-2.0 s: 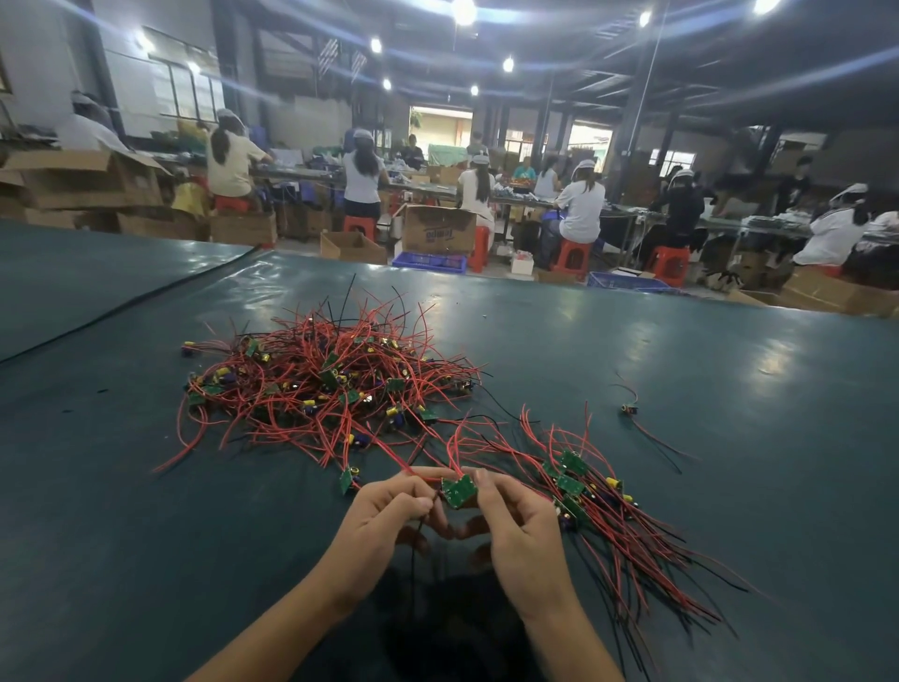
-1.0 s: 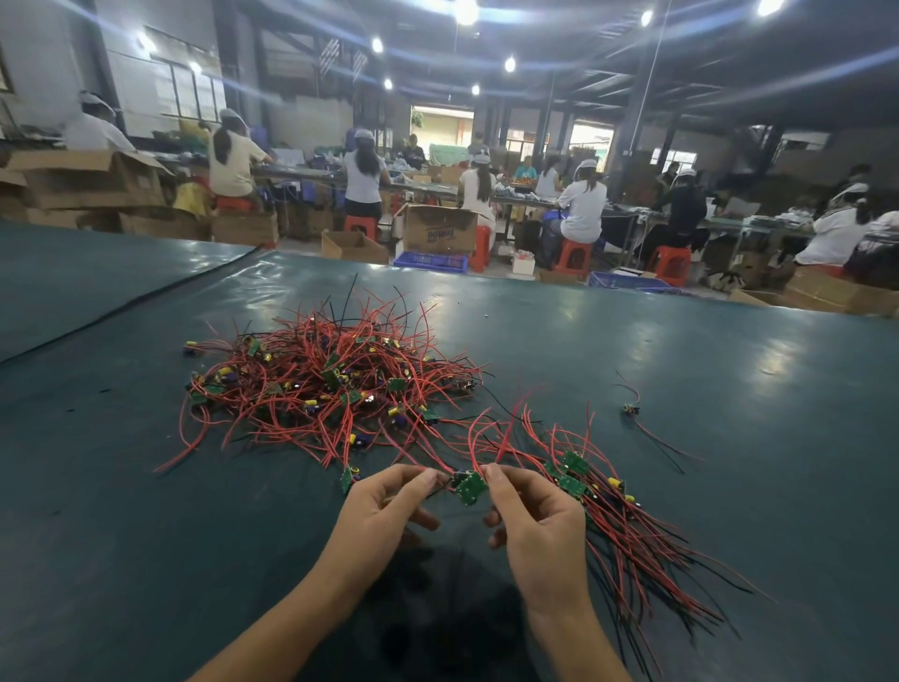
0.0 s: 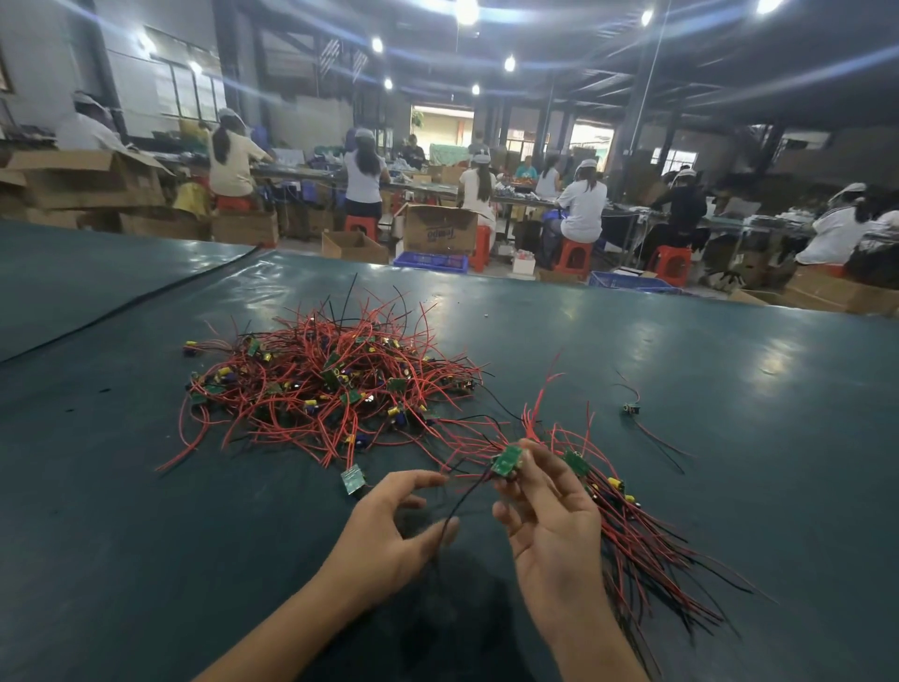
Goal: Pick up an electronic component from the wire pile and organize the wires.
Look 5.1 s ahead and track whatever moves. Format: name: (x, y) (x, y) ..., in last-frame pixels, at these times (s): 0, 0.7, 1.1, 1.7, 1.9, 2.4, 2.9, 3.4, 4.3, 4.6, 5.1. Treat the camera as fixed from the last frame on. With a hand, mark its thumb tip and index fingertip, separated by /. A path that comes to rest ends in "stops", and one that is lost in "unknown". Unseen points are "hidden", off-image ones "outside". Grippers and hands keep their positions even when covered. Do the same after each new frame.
green circuit board with red and black wires: (507, 461) (465, 479) (465, 487) (457, 485) (506, 480) (504, 482) (453, 507) (453, 512) (449, 505) stops
green circuit board with red and black wires: hidden hidden hidden hidden (395, 429) (430, 507) stops
left hand: (454, 520)/(451, 478) (450, 483)/(436, 479) (443, 474)/(441, 489) (434, 481)/(437, 479) (367, 441)/(372, 433) (463, 534)/(459, 522) (446, 486)/(444, 501) (455, 488)/(457, 542) (450, 502)/(448, 523) (445, 497)/(448, 526) (438, 490)/(433, 516)
right hand: (512, 465)/(512, 450) (480, 477)/(472, 472) (472, 475)/(465, 478) (474, 478)/(465, 487) (514, 464)/(504, 467) (512, 462)/(503, 464) (451, 483)/(448, 489) (456, 483)/(447, 503) (448, 480)/(421, 517) (452, 477)/(434, 530) (443, 485)/(422, 518)

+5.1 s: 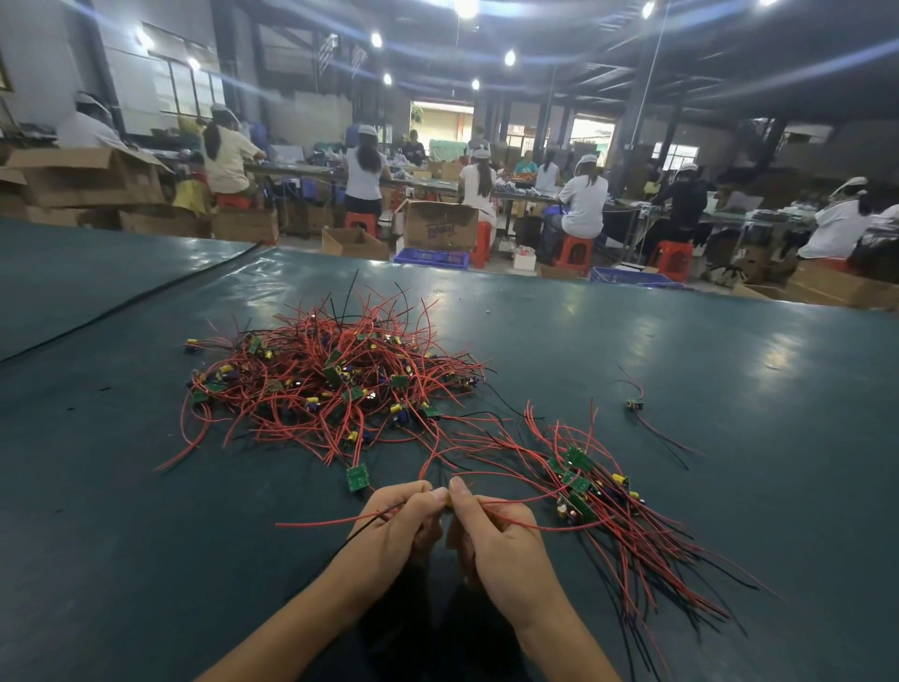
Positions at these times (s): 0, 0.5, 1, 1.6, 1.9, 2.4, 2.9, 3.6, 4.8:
green circuit board with red and black wires: (448, 501) (455, 497) (470, 480) (476, 502) (457, 509) (455, 508) (455, 508) (477, 504) hidden
left hand: (440, 488)/(436, 514) (429, 461)/(415, 540) (409, 451)/(398, 511) (420, 457)/(412, 526) (454, 488)/(443, 539) (457, 489)/(441, 527) (454, 484)/(433, 536) (430, 468)/(407, 532) (510, 570)/(475, 556)
right hand: (446, 482)/(425, 516) (465, 476)/(472, 544) (516, 464)/(519, 524) (480, 468)/(496, 540) (456, 483)/(448, 546) (455, 481)/(435, 525) (457, 483)/(462, 545) (484, 471)/(474, 538) (448, 528)/(433, 527)

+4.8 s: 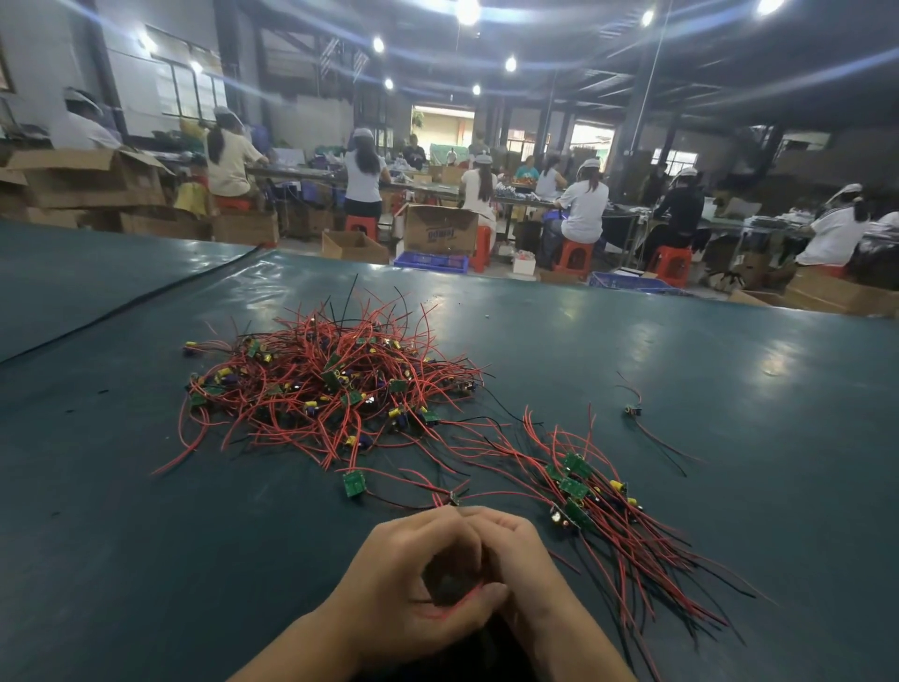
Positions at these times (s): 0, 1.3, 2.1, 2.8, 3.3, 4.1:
green circuit board with red and black wires: hidden (451, 505) (457, 522) (455, 510) (456, 524) (453, 512)
left hand: (509, 578)/(474, 563) (434, 486)/(431, 479) (464, 497)/(458, 558) (461, 501)/(449, 556) (463, 503)/(451, 559) (475, 511)/(472, 533)
right hand: (447, 535)/(431, 534) (471, 475)/(440, 483) (512, 462)/(485, 466) (465, 478)/(454, 493) (473, 481)/(446, 506) (564, 459)/(532, 465)

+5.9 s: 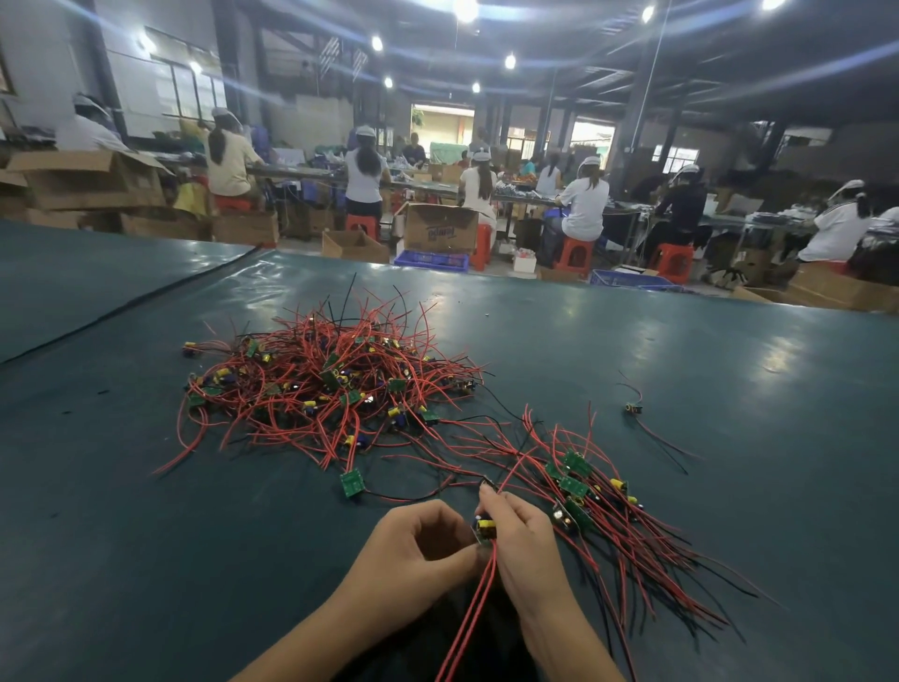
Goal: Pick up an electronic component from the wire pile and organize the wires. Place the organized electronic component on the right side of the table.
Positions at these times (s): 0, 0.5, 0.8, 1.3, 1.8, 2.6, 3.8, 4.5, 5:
green circuit board with red and black wires: (485, 529) (482, 527) (479, 522) (466, 522) (463, 526) (467, 526) (416, 474) (445, 506) (437, 510)
right hand: (477, 485)/(473, 518) (474, 486)/(465, 514) (471, 489)/(465, 517) (466, 478)/(460, 520) (459, 478)/(455, 524) (480, 482)/(489, 538) (594, 452)/(578, 523) (562, 459)/(563, 518) (452, 478)/(412, 546)

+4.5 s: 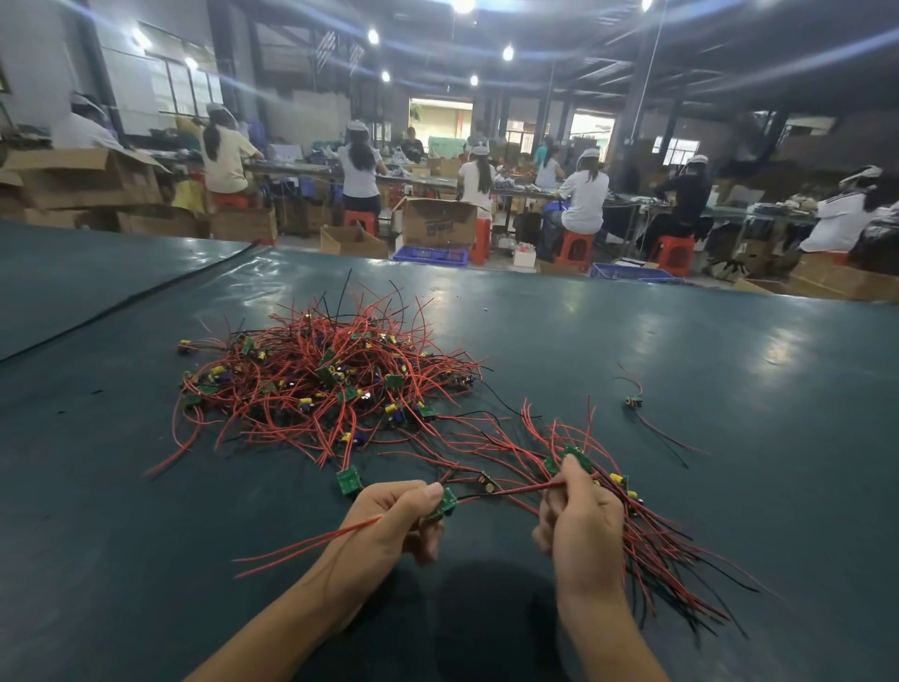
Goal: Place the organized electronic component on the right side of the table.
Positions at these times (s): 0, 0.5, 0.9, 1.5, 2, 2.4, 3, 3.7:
green circuit board with red and black wires: (441, 503) (433, 508) (574, 482) (588, 510) stops
green circuit board with red and black wires: (348, 481) (348, 481) (348, 481) (389, 451) (446, 484) (433, 494) (445, 485) (427, 487)
left hand: (440, 487)/(439, 534) (442, 466)/(422, 544) (389, 480)/(384, 459) (415, 472)/(419, 459) (442, 499)/(423, 490) (420, 459)/(435, 519) (436, 476)/(443, 476) (439, 489)/(419, 527)
right hand: (561, 454)/(563, 515) (449, 475)/(409, 544) (606, 473)/(567, 511) (502, 454)/(465, 497) (481, 460)/(452, 478) (466, 471)/(436, 496) (467, 468)/(451, 480) (514, 459)/(494, 460)

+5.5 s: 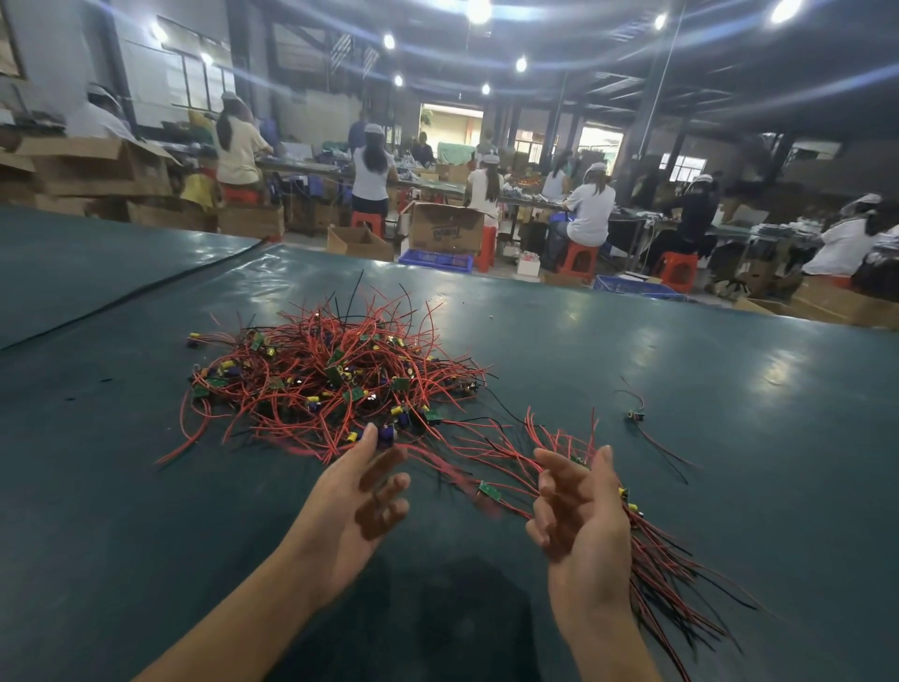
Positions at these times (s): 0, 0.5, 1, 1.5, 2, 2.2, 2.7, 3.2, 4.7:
green circuit board with red and black wires: (384, 436) (437, 528) (443, 493) (433, 498) (442, 495) (439, 505) (442, 512) (585, 500) (559, 545)
wired circuit board with yellow and blue parts: (357, 437) (357, 437) (357, 437) (357, 437) (357, 437) (357, 437) (357, 437) hidden (454, 503)
right hand: (595, 447)/(526, 457) (435, 492)/(421, 513) (463, 476)/(449, 496) (566, 465)/(560, 472) (451, 481)/(431, 503) (488, 469)/(468, 484) (446, 481)/(416, 549) (601, 490)/(564, 511) (469, 479)/(443, 479)

